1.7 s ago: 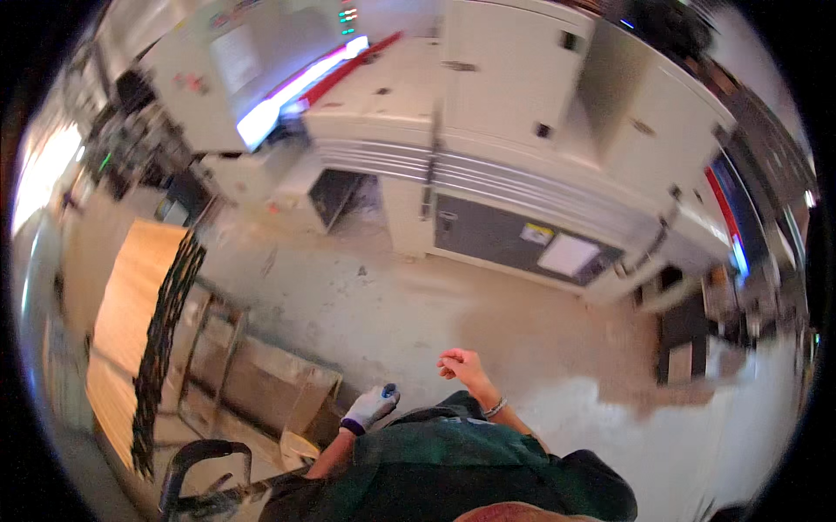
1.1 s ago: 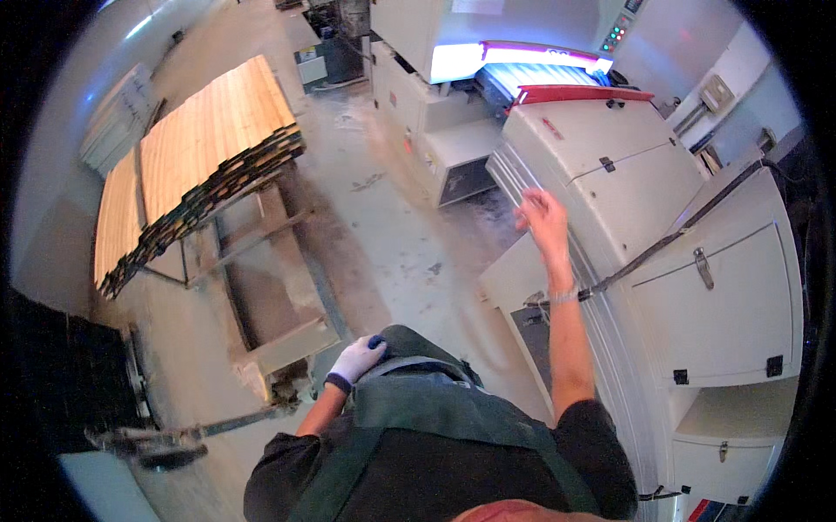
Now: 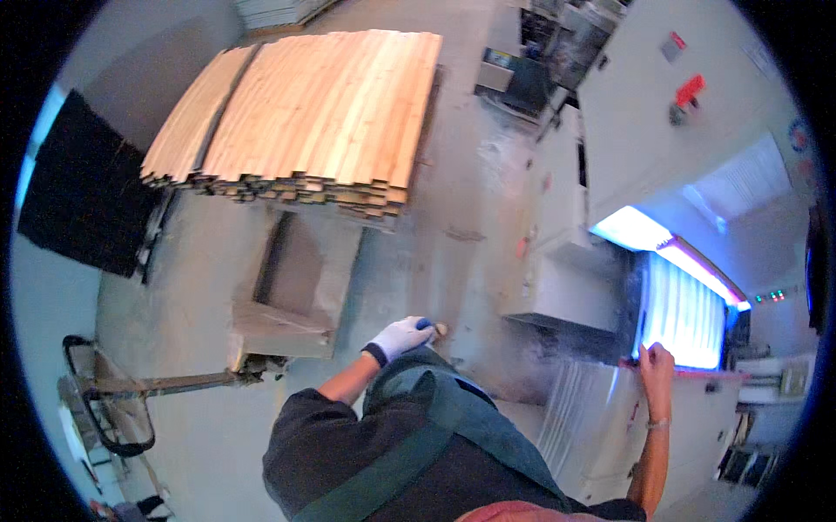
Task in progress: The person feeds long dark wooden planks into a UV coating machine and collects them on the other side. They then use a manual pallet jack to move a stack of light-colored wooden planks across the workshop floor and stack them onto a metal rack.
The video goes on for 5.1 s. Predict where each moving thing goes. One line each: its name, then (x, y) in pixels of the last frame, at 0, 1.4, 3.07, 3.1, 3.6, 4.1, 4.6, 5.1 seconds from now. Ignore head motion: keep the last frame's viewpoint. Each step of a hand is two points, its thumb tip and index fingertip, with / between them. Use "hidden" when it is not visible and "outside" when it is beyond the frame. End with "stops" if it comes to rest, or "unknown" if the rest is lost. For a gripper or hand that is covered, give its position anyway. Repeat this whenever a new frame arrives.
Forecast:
beige machine lid with red edge: (669, 395) (658, 509) (639, 493) (639, 493) (639, 493) hidden hidden hidden
left hand: (432, 330)/(428, 329) outside (684, 457)/(692, 464) (695, 442)/(704, 443) (599, 243)/(617, 220) (538, 253)/(529, 216) (482, 352)/(463, 316) (477, 340)/(461, 317)
right hand: (640, 348)/(647, 361) outside (591, 508)/(588, 504) (604, 502)/(602, 498) (653, 296)/(656, 276) (598, 237)/(594, 211) (519, 188)/(510, 175) (518, 211)/(509, 204)

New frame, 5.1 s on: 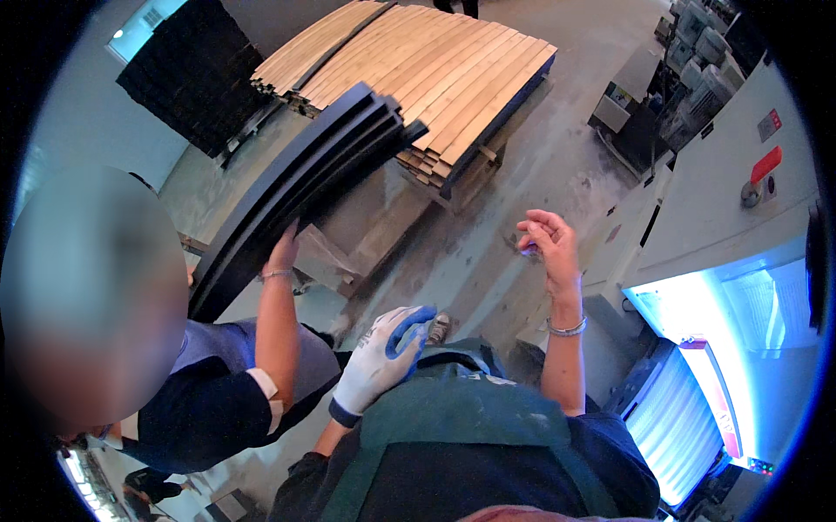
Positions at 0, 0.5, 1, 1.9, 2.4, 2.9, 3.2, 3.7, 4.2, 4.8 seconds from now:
bunch of long dark planks: hidden hidden hidden hidden hidden hidden hidden hidden (412, 127) (388, 158)
left hand: (421, 337)/(420, 309) (464, 346)/(468, 322) (488, 349)/(495, 326) (508, 339)/(516, 316) (477, 274)/(484, 246) (436, 242)/(445, 221) (422, 221)/(427, 198) (356, 147)/(344, 131) (366, 158)/(351, 136) (321, 212)/(321, 210)
right hand: (531, 224)/(527, 214) (559, 250)/(555, 240) (572, 259)/(569, 251) (567, 250)/(560, 244) (475, 227)/(469, 225) (433, 184)/(427, 194) (412, 168)/(409, 183) (395, 161)/(398, 177) (384, 146)/(384, 164) (393, 141)/(395, 159)

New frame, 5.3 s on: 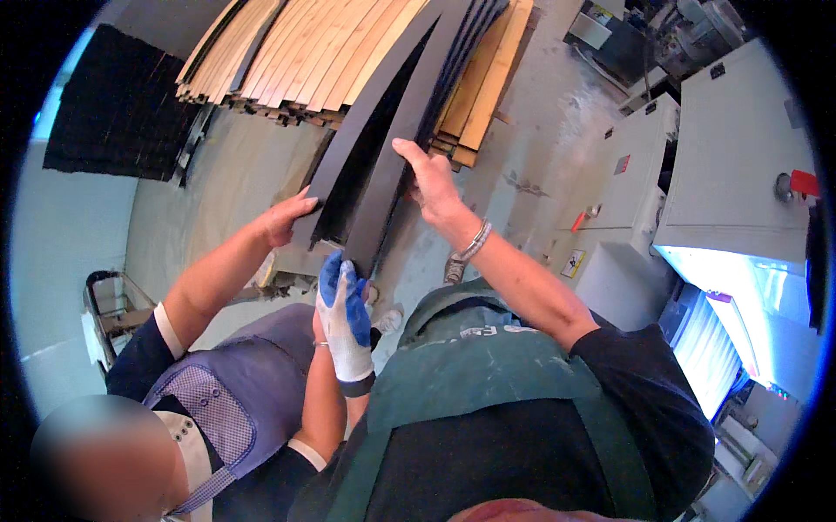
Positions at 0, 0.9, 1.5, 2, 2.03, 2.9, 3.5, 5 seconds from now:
bunch of long dark planks: (408, 137) (409, 103) (546, 141) (641, 267) (646, 261) (684, 375) (672, 392) (686, 412)
left hand: (351, 267)/(346, 257) (312, 211)/(316, 207) (478, 132)/(502, 125) (656, 176)/(673, 160) (668, 187)/(687, 172) (650, 423)/(670, 415) (679, 382)/(696, 390) (700, 391)/(706, 396)
right hand: (398, 140)/(394, 154) (387, 142)/(391, 172) (559, 210)/(547, 200) (644, 351)/(669, 285) (644, 343)/(677, 282) (685, 396)/(693, 390) (656, 414)/(663, 412) (659, 431)/(667, 433)

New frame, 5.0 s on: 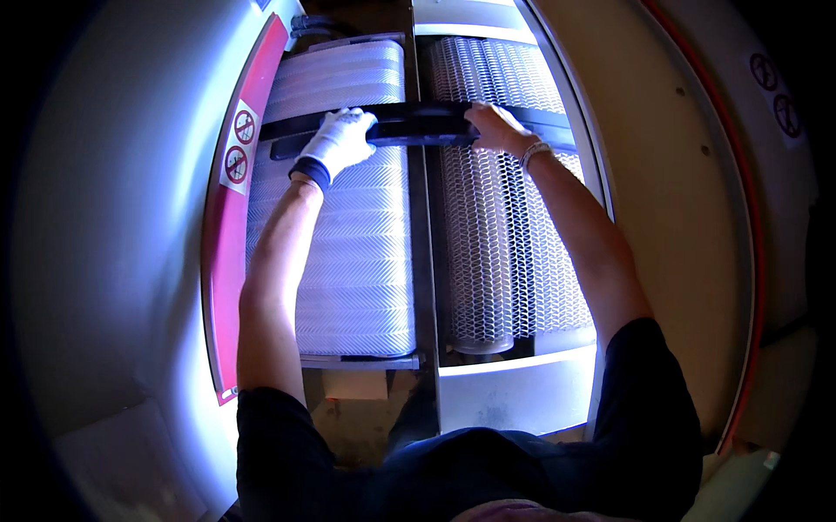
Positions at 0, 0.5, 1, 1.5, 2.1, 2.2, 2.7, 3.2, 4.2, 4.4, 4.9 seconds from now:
bunch of long dark planks: (418, 124) (409, 149) (389, 164) (316, 241) stops
left hand: (370, 144)/(369, 116) (367, 183)/(363, 152) (355, 213)/(349, 187) (369, 363)/(329, 325) outside outside outside outside outside outside outside
right hand: (474, 147)/(469, 124) (472, 180)/(469, 149) (465, 206)/(464, 176) (418, 190)/(417, 161) outside outside outside outside outside outside outside

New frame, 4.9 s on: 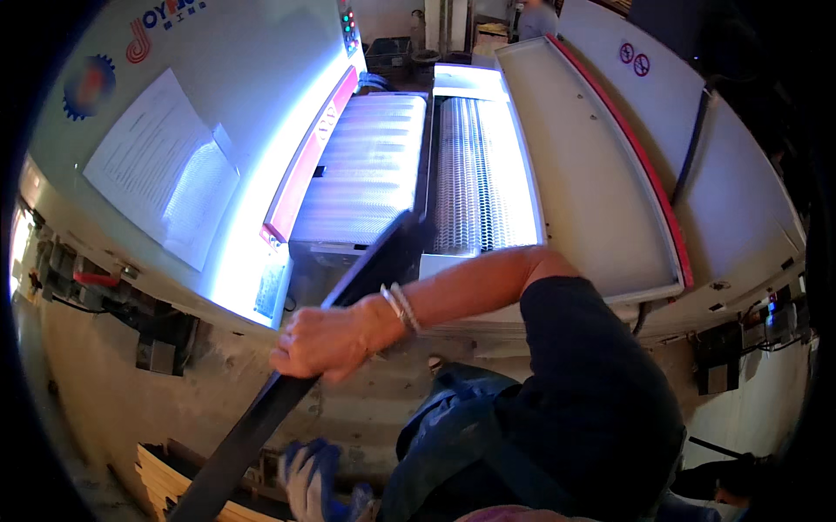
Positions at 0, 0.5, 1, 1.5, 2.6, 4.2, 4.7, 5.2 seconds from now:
bunch of long dark planks: (313, 355) (390, 221) (413, 220) (420, 191) (428, 151) (417, 192) (418, 200) (415, 215)
left hand: (371, 489)/(324, 456) (338, 365)/(291, 314) (361, 297)/(346, 275) (389, 224)/(381, 215) (401, 168)/(397, 156) (388, 232)/(372, 223) (374, 265)/(356, 259) (373, 293)/(357, 286)
right hand: (323, 368)/(302, 357) (390, 251)/(376, 242) (426, 228)/(414, 218) (453, 194)/(447, 181) (472, 162)/(468, 154) (453, 200)/(446, 189) (439, 207)/(428, 200) (430, 223)/(419, 215)

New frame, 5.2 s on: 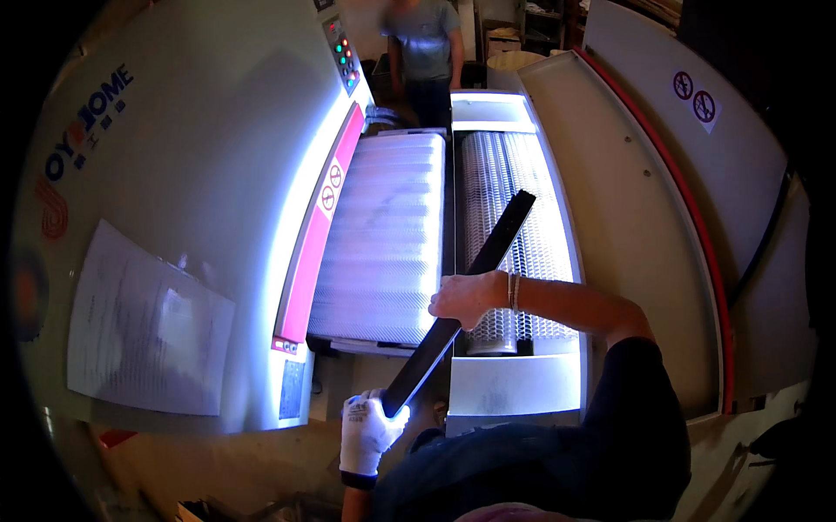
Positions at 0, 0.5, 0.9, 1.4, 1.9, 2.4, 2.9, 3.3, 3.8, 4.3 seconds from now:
bunch of long dark planks: (447, 326) (454, 348) (455, 368) (447, 381) (415, 380) (397, 433) (328, 505) outside outside outside
left hand: (404, 407)/(387, 397) (412, 436)/(394, 423) (424, 459)/(399, 443) (408, 471)/(383, 456) (431, 487)/(409, 463) (378, 478)/(368, 444) (382, 499)/(365, 488) outside outside outside
right hand: (464, 321)/(450, 311) (472, 354)/(453, 337) (477, 369)/(462, 360) (466, 378)/(453, 369) (438, 383)/(432, 367) (424, 432)/(416, 411) (413, 476)/(397, 460) (413, 510)/(387, 495) outside outside

